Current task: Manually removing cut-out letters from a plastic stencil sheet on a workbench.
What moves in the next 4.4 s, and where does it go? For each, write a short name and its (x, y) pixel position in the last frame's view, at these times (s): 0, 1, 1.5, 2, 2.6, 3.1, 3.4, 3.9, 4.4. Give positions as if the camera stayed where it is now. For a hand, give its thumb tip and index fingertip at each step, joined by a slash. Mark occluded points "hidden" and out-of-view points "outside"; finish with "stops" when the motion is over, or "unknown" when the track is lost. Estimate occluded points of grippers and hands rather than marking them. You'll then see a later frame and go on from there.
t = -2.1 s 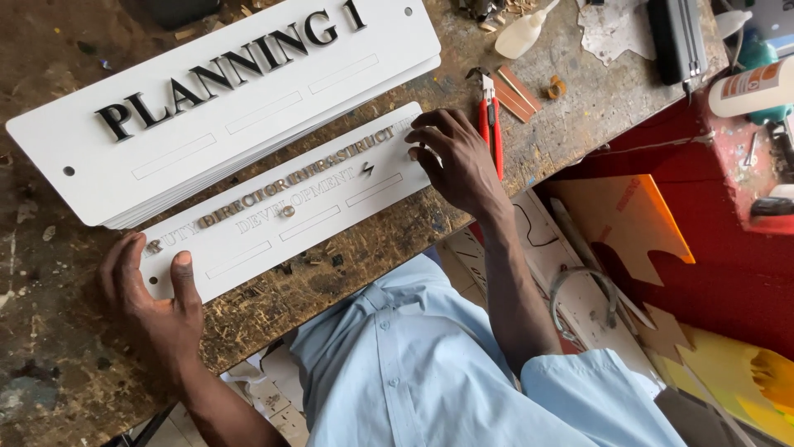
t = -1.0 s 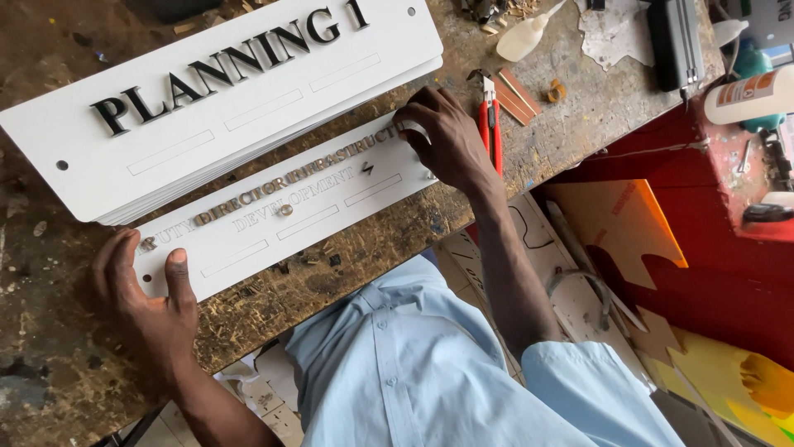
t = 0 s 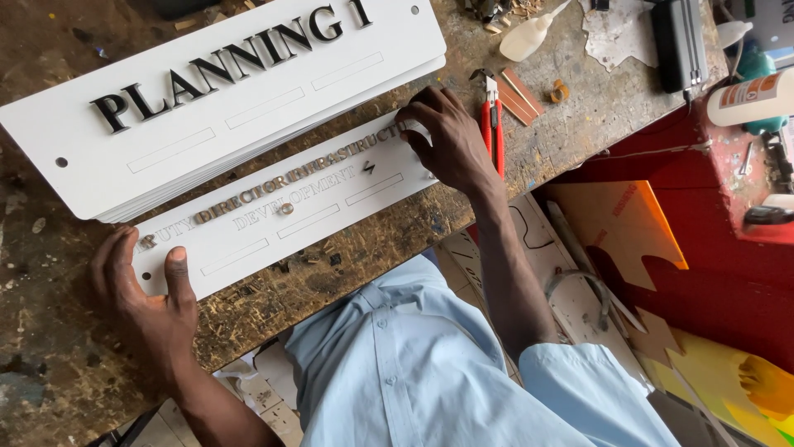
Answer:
small cut-out letter R: hidden (429, 155) (429, 155) (429, 155) (429, 155) (423, 146) (420, 146) (411, 122) (411, 124)
right hand: (403, 132)/(399, 123) (420, 128)/(411, 114) (410, 130)/(401, 119) (409, 131)/(399, 121) (437, 149)/(430, 138) (420, 141)/(421, 141) (416, 153)/(416, 142) (417, 125)/(413, 122) (418, 125)/(412, 124)

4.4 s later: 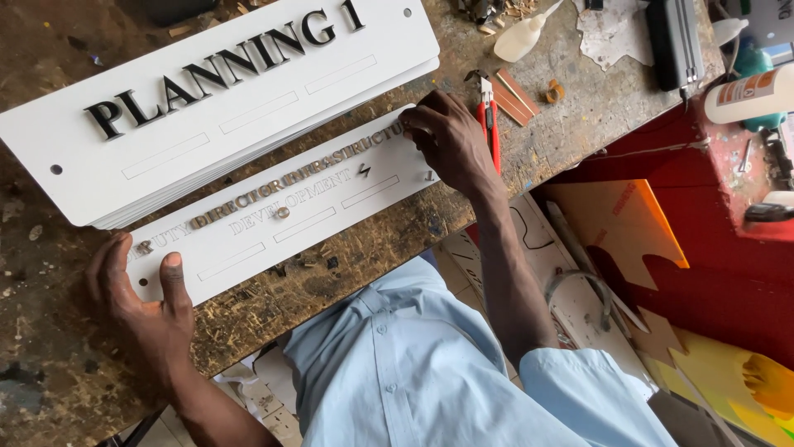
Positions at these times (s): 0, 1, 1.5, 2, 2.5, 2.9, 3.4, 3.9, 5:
small cut-out letter E: hidden hidden (429, 156) (429, 142) (417, 119) stops
right hand: (412, 128)/(406, 127) (414, 132)/(404, 91) (435, 183)/(435, 156) (433, 143)/(427, 141) (421, 122)/(416, 113) stops

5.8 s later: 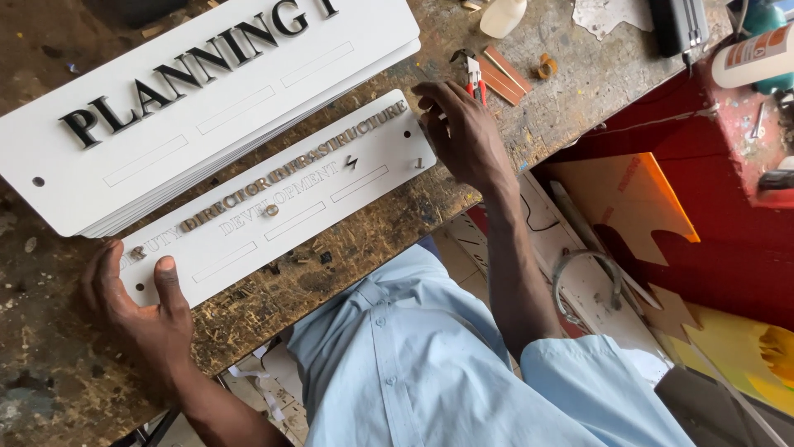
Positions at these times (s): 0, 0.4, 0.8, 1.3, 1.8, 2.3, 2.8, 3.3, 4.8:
small cut-out letter T: (418, 163) (422, 163) (420, 162) (345, 208) (331, 215) (339, 199) (338, 197) (343, 194) (363, 152)
left hand: (166, 260)/(122, 245) (170, 263)/(125, 245) (167, 269)/(123, 251) (139, 281)/(100, 261) (98, 297)/(69, 286) (82, 300)/(66, 294) (112, 300)/(98, 291) (127, 293)/(118, 284) (135, 279)/(130, 269)
right hand: (429, 113)/(416, 91) (428, 163)/(425, 146) (420, 171)/(416, 161) (347, 219)/(332, 213) (328, 229)/(319, 213) (339, 207)/(326, 196) (339, 204)/(328, 193) (346, 202)/(333, 188) (375, 153)/(364, 137)

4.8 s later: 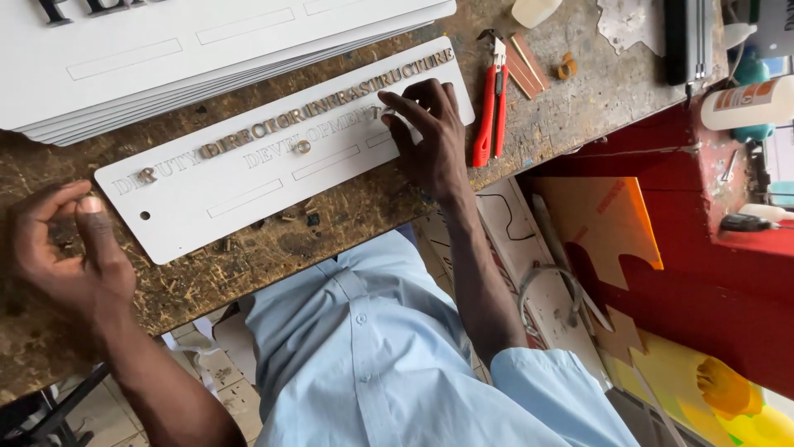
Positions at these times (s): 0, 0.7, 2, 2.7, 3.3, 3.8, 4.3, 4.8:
small cut-out letter N: (360, 115) (360, 115) (360, 115) (360, 115) (391, 110) (364, 137) (365, 139) (357, 120)
right hand: (388, 116)/(381, 94) (378, 114)/(372, 100) (374, 120)/(370, 96) (400, 109)/(395, 91) (392, 117)/(393, 106) (378, 143)/(363, 134) (365, 145)/(367, 140) (369, 130)/(362, 120)

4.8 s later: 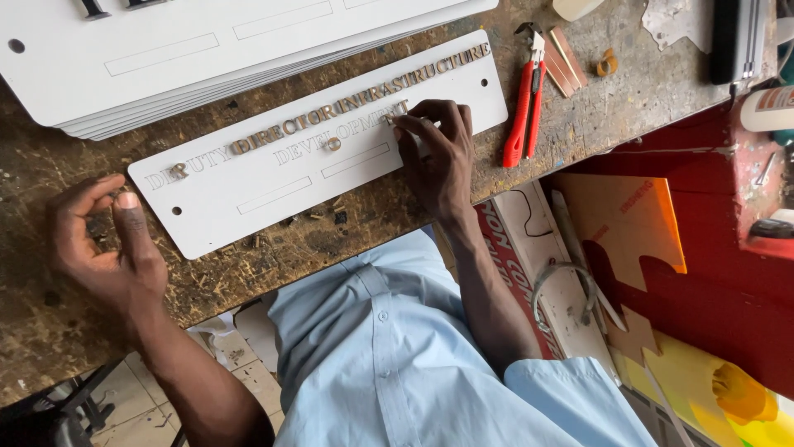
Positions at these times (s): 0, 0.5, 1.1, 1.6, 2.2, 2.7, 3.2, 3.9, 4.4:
small cut-out letter O: (331, 145) (331, 145) (331, 145) (331, 145) (331, 145) (332, 145) (337, 133) stops
right hand: (401, 129)/(396, 120) (406, 129)/(394, 115) (411, 130)/(394, 117) (411, 128)/(395, 116) (381, 146)/(373, 133) (340, 151)/(331, 139) (345, 136)/(339, 119) stops

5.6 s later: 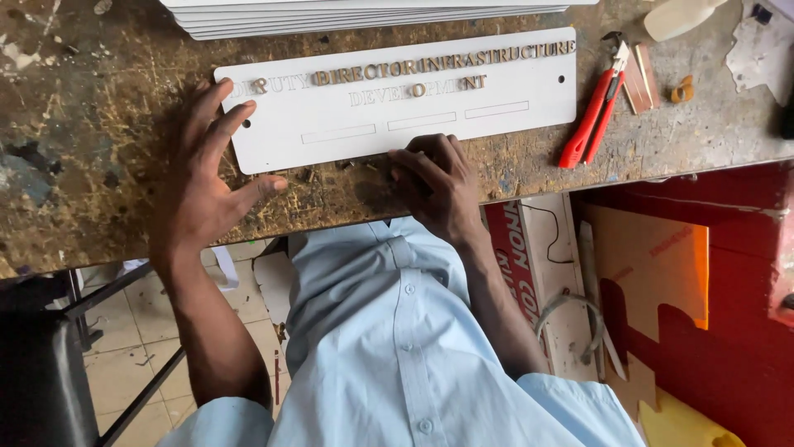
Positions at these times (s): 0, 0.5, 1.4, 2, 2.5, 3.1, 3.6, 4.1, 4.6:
small cut-out letter M: hidden (391, 167) (447, 103) (446, 91) stops
left hand: (284, 180)/(253, 105) (251, 167)/(257, 116) (255, 146)/(251, 111) (258, 135)/(251, 109) stops
right hand: (396, 169)/(391, 152) (397, 181)/(389, 163) (455, 112)/(455, 96) (462, 125)/(452, 92) (463, 122)/(453, 89) (464, 119)/(454, 91) (466, 121)/(455, 90) (459, 115)/(454, 96) (393, 170)/(370, 155)

